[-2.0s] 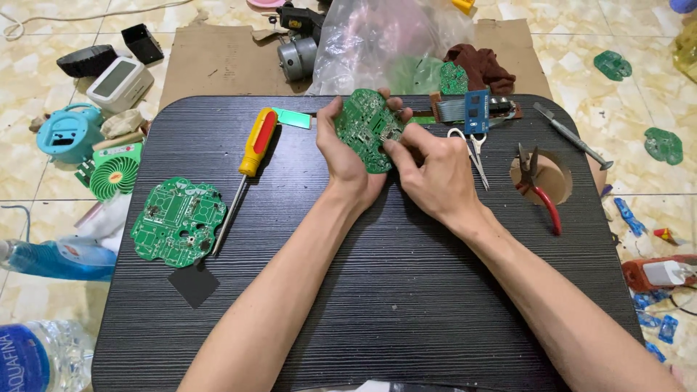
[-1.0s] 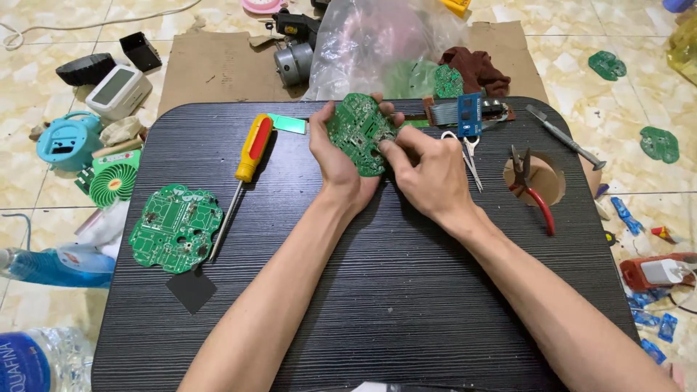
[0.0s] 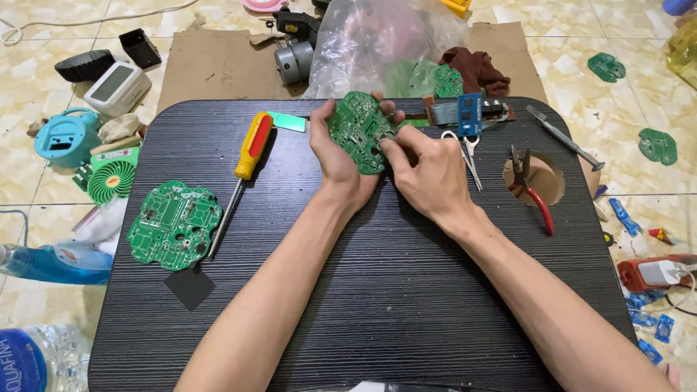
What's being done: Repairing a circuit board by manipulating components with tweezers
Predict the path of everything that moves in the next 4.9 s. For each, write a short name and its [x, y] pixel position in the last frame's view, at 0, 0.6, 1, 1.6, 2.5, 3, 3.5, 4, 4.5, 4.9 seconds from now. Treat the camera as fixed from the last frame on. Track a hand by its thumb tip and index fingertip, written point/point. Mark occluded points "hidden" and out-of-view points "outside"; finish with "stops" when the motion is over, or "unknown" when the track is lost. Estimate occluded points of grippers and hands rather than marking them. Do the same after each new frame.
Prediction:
green circuit board: [363, 132] [352, 122] [343, 120] [360, 126] stops
metal tweezers: [383, 136] [418, 112] [426, 141] [408, 118] [393, 137] stops
left hand: [328, 105]/[375, 94] [320, 97]/[358, 82] [311, 100]/[344, 77] [321, 97]/[371, 86] [327, 93]/[372, 84] [328, 92]/[372, 85] [325, 92]/[369, 85] [327, 94]/[374, 84] stops
right hand: [383, 140]/[399, 158] [417, 115]/[420, 135] [426, 88]/[410, 99] [431, 97]/[419, 117] [388, 142]/[396, 140] [387, 142]/[396, 138] [391, 137]/[398, 137] [388, 139]/[402, 140] stops

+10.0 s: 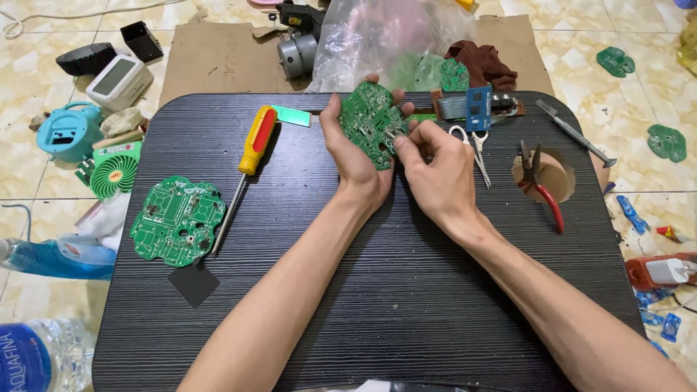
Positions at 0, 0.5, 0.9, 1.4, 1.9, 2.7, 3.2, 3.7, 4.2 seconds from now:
left hand: [334, 99]/[375, 80] [331, 102]/[371, 82] [331, 101]/[373, 82] [330, 97]/[374, 81] [337, 94]/[386, 83] [349, 91]/[398, 82] [346, 95]/[390, 83] [342, 94]/[387, 82] [348, 96]/[390, 86]

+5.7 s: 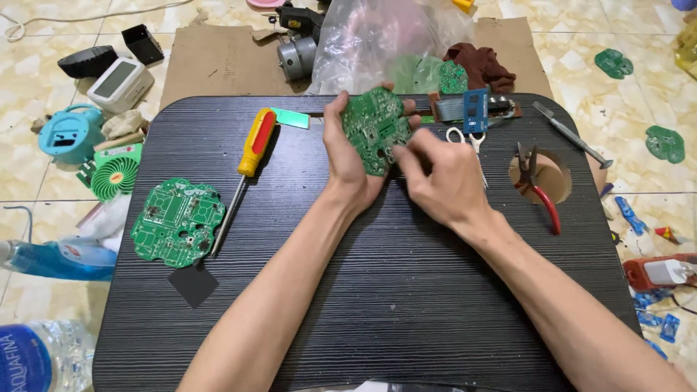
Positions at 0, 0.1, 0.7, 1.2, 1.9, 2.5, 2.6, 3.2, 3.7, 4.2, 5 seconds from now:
green circuit board: [376, 130] [376, 128] [377, 128] [378, 129] [376, 131] [377, 131] [377, 130] [375, 131] [361, 115] [356, 122] [360, 123]
metal tweezers: [397, 144] [395, 139] [397, 144] [395, 142] [396, 143] [394, 142] [394, 142] [400, 134] [416, 119] [419, 135] [429, 114]
left hand: [342, 96]/[388, 86] [341, 95]/[388, 85] [345, 94]/[392, 86] [346, 94]/[390, 87] [345, 94]/[390, 87] [344, 96]/[391, 88] [345, 95]/[391, 87] [342, 95]/[389, 88] [341, 96]/[357, 70] [323, 98]/[348, 73] [327, 98]/[355, 75]
right hand: [397, 149]/[411, 162] [394, 142]/[407, 155] [395, 150]/[411, 162] [400, 143]/[411, 161] [397, 145]/[413, 161] [401, 142]/[410, 160] [401, 141]/[411, 158] [400, 139]/[406, 150] [417, 125]/[421, 143] [419, 130]/[410, 146] [432, 116]/[419, 131]

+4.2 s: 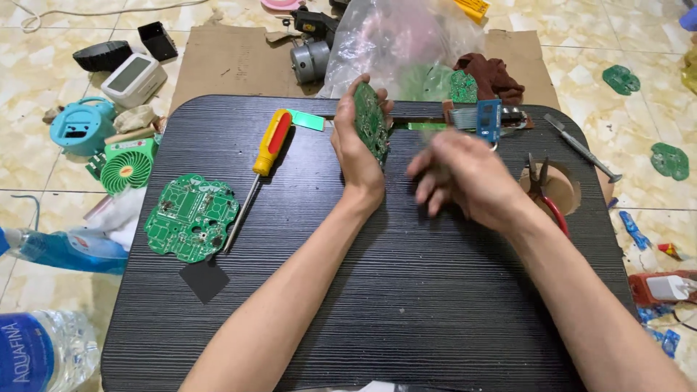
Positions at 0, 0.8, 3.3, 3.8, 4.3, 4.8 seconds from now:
metal tweezers: [431, 142] [441, 122] [437, 196] stops
left hand: [341, 102]/[365, 79] [345, 102]/[371, 81] [350, 98]/[374, 82] [351, 96]/[376, 80] [357, 97]/[382, 80] [351, 94]/[379, 80]
right hand: [432, 137]/[423, 152] [446, 124]/[432, 137] unknown

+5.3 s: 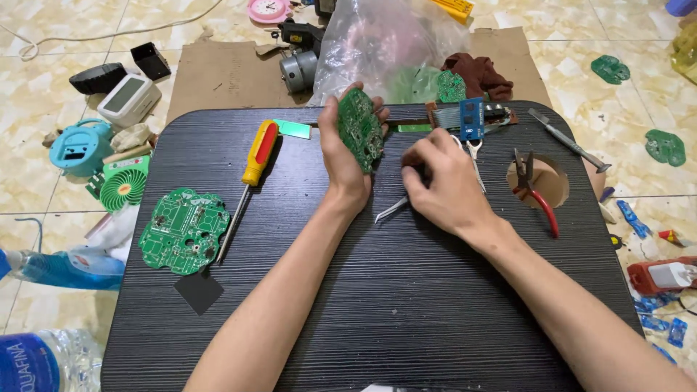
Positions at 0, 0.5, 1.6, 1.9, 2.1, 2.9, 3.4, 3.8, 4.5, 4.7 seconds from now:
green circuit board: [360, 130] [353, 126] [355, 125] [364, 127] [366, 129] [368, 136] [375, 136] [365, 132] [368, 133] [371, 136]
metal tweezers: [400, 204] [401, 198] [403, 138] [403, 137] [403, 140] [396, 143] [391, 143] [401, 142] stops
left hand: [328, 100]/[362, 85] [309, 97]/[356, 84] [309, 97]/[364, 85] [320, 99]/[376, 87] [326, 97]/[379, 87] [327, 116]/[377, 95] [348, 119]/[377, 96] [320, 105]/[377, 92] [328, 108]/[381, 92] [331, 110]/[384, 95]
right hand: [410, 169]/[407, 160] [427, 188]/[411, 169] [412, 145]/[404, 144] [409, 144]/[410, 148] [409, 144]/[409, 151] [402, 147]/[399, 162] [399, 148]/[390, 168] [409, 146]/[409, 153] [402, 145]/[408, 153] [401, 149]/[408, 157]

